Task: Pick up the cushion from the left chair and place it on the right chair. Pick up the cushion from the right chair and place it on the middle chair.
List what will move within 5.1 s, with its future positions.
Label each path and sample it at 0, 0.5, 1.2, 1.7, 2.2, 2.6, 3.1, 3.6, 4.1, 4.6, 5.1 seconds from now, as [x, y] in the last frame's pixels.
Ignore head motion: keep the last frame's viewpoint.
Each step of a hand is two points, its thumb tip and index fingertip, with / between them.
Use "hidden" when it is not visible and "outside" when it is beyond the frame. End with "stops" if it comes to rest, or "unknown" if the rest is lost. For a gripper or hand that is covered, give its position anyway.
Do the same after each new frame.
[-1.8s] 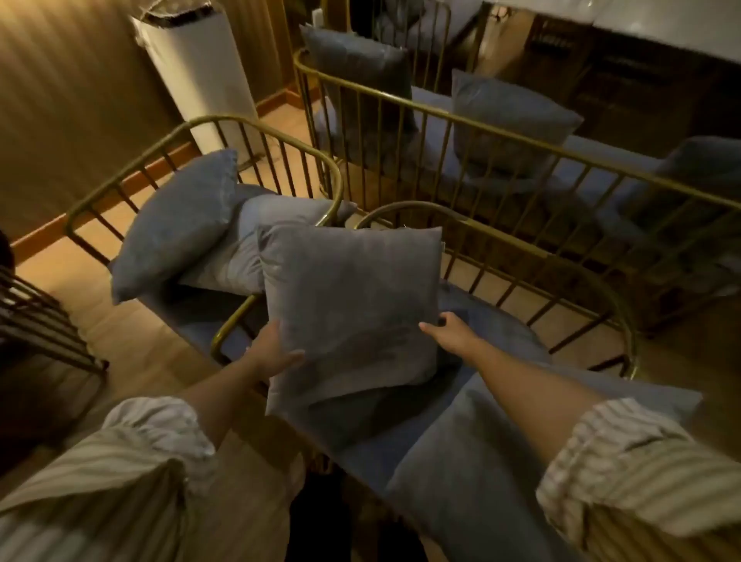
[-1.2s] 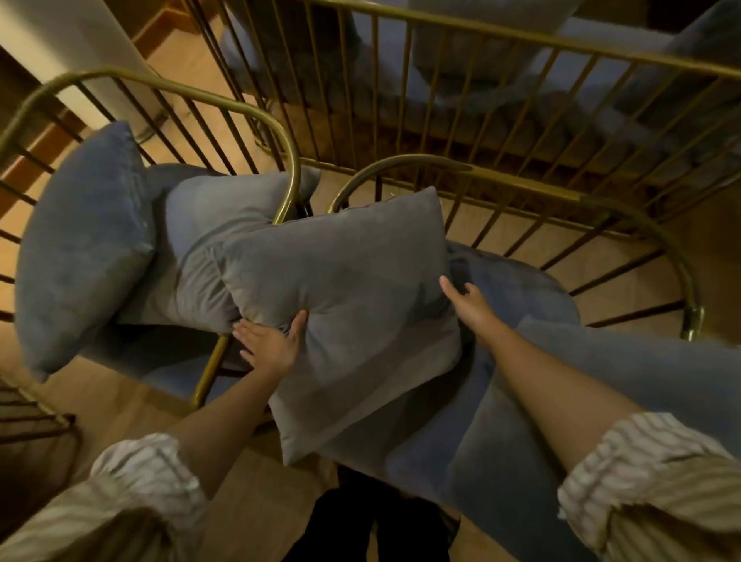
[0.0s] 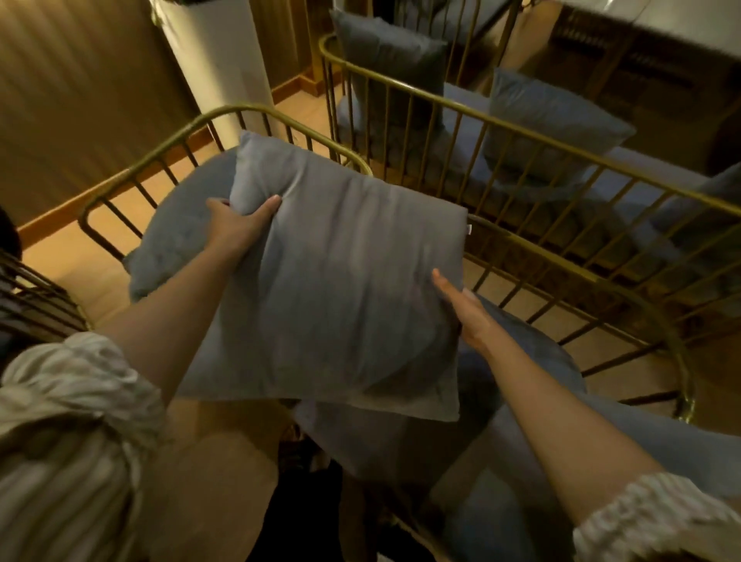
gray square cushion: [336, 290] [261, 202] [284, 212] stops
gray square cushion: [556, 492] [556, 492] [556, 492] [556, 492] [574, 511] [554, 499] [523, 438] [436, 418] [430, 422] [424, 407] [424, 407]
left hand: [279, 196]/[227, 199] [195, 105]/[149, 96] [281, 186]/[274, 167] [446, 334]/[446, 331] [482, 438]/[466, 447] [475, 417]/[473, 425] [465, 381]/[446, 399] [397, 373]/[366, 364] [390, 390]/[361, 367] [390, 358]/[380, 334] [240, 200]/[241, 186]
right hand: [429, 268]/[435, 274] [290, 161]/[334, 171] [368, 269]/[379, 273] [585, 485]/[598, 489] [599, 545]/outside [604, 550]/outside [597, 500]/[652, 507] [493, 466]/[513, 464] [488, 471]/[502, 470] [481, 418]/[508, 403] [363, 271]/[375, 264]

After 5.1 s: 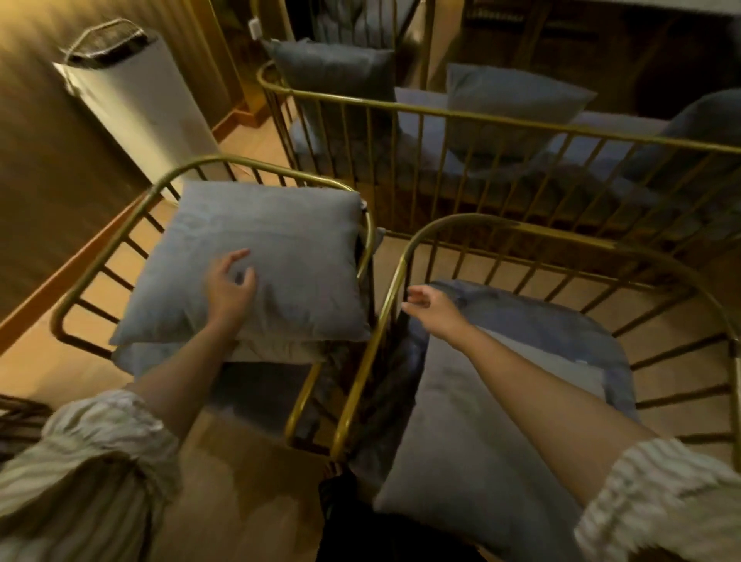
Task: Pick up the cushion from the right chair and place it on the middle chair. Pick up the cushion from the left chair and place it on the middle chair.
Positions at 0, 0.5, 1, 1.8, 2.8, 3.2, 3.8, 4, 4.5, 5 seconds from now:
gray square cushion: [257, 267] [271, 279] [320, 236] [557, 229] [552, 271] [560, 258] stops
blue-gray square cushion: [145, 357] [145, 357] [145, 357] [145, 357] [145, 357] [145, 357] [145, 357] [145, 357] [213, 297] [222, 303]
left hand: [254, 270]/[249, 254] [182, 224]/[175, 246] [216, 170]/[220, 195] [512, 199]/[470, 192] [472, 275]/[452, 253] [343, 306]/[332, 289] [89, 352]/[87, 362] [81, 380]/[64, 374] [120, 330]/[129, 351] [111, 296]/[140, 324]
right hand: [403, 307]/[409, 295] [314, 220]/[341, 245] [361, 212]/[383, 225] [666, 259]/[702, 233] [600, 334]/[621, 334] [453, 309]/[465, 302] [214, 337]/[238, 326] [191, 326]/[213, 312] [201, 252]/[230, 245] [197, 242]/[242, 242]

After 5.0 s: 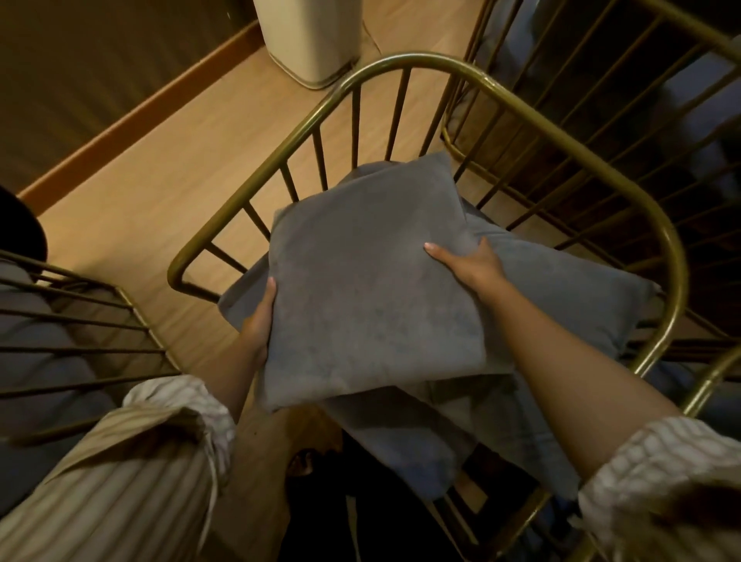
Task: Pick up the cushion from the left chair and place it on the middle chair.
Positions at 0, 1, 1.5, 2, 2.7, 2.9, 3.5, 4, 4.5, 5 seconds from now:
blue-gray square cushion: [370, 284] [482, 347] [671, 552] outside outside stops
light gray square cushion: [544, 336] [544, 336] [544, 336] [544, 336] [544, 336] [544, 336] [492, 328] [486, 325] [393, 319] [383, 337]
left hand: [272, 274]/[283, 301] [364, 416]/[355, 382] outside/[663, 510] outside [530, 429]/[518, 403] [450, 370]/[440, 348] [417, 281]/[400, 280] [443, 268]/[420, 281] [354, 261]/[336, 244] [335, 280]/[309, 254]
right hand: [425, 241]/[462, 239] outside/[718, 539] outside outside outside [612, 466]/[640, 448] [552, 370]/[593, 395] [591, 352]/[615, 375] [488, 380]/[472, 378] [429, 380]/[475, 380]

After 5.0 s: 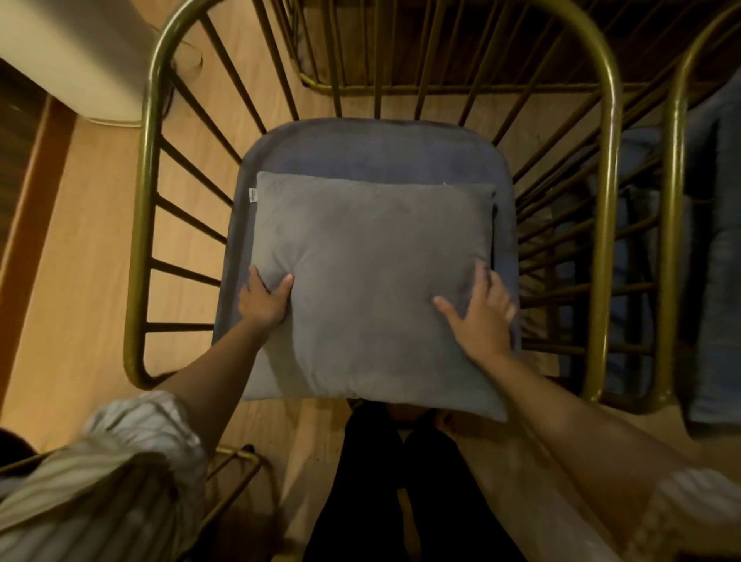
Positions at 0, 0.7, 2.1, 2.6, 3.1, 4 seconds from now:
blue-gray square cushion: [720, 290] [720, 290] [738, 259] [614, 145] [427, 72] [390, 88]
light gray square cushion: [373, 290] [370, 312] stops
left hand: [292, 272]/[252, 268] [465, 253]/[429, 215] outside outside outside [306, 12]/[257, 26]
right hand: [438, 295]/[478, 266] [605, 302]/[629, 259] outside outside outside [464, 65]/[507, 53]

